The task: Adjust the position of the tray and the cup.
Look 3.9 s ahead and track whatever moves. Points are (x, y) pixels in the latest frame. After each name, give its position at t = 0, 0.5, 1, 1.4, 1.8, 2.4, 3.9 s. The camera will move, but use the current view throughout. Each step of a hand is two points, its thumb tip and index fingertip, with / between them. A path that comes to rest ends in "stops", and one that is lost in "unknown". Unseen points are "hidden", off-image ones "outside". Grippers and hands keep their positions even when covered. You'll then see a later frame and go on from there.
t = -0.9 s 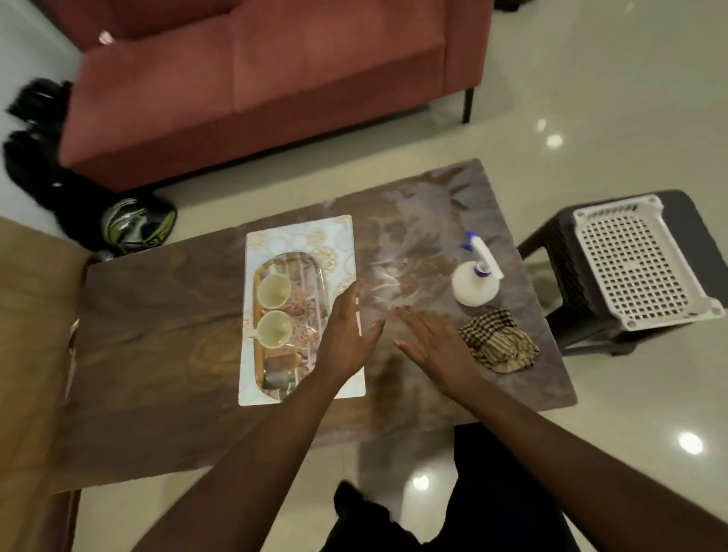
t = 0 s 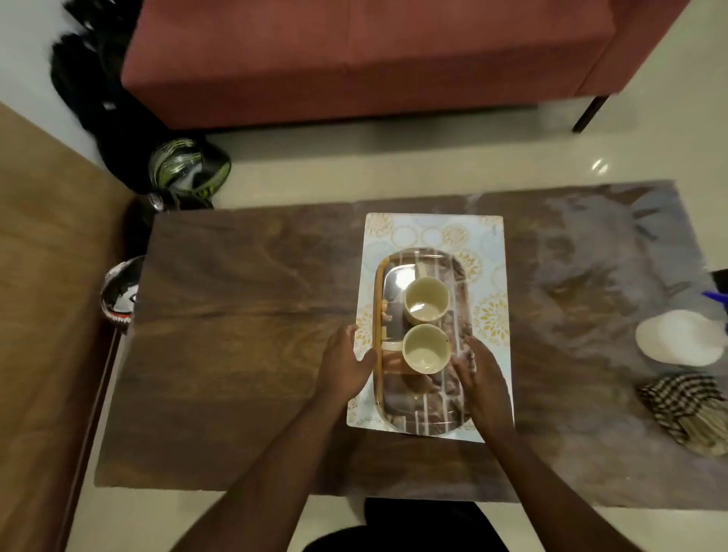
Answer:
pale floral placemat: (432, 324) (430, 324) (394, 310) (358, 310) (356, 313) (361, 317) (379, 320)
oval printed tray: (422, 340) (420, 341) (394, 329) (370, 325) (368, 326) (377, 324) (364, 326)
left hand: (376, 350)/(358, 330) (367, 323)/(356, 323) (338, 342)/(340, 344) (340, 374)/(341, 378) (274, 343)/(267, 347) (263, 358)/(256, 358) (292, 333)/(273, 320)
right hand: (454, 358)/(465, 339) (452, 371)/(471, 346) (440, 333)/(441, 310) (412, 300)/(394, 279) (425, 308)/(428, 285) (448, 322)/(458, 300) (441, 336)/(453, 315)

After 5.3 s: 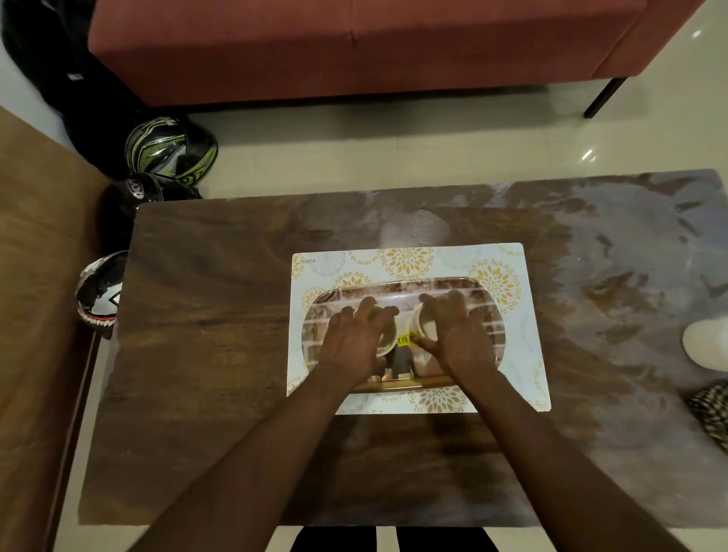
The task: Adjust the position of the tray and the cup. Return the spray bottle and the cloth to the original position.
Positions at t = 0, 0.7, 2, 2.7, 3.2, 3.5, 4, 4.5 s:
cream patterned cup: (373, 332) (368, 334) (364, 331) (348, 328) (348, 328) (348, 328) (348, 328) hidden
cream patterned cup: (438, 324) (453, 322) (445, 322) stops
white spray bottle with blue nozzle: (708, 344) (708, 344) (708, 344) (708, 344) (708, 344) (701, 333) (690, 333) outside
checkered cloth: (711, 414) (711, 414) (711, 414) (711, 414) (711, 414) (696, 410) (683, 406) outside
left hand: (381, 358)/(394, 310) (386, 363)/(379, 301) (396, 334)/(371, 295) (405, 339)/(385, 287) outside/(722, 317) outside outside outside
right hand: (420, 330)/(437, 291) (435, 345)/(432, 306) (422, 324)/(434, 288) (469, 346)/(476, 305) (723, 425)/(714, 407) outside outside outside

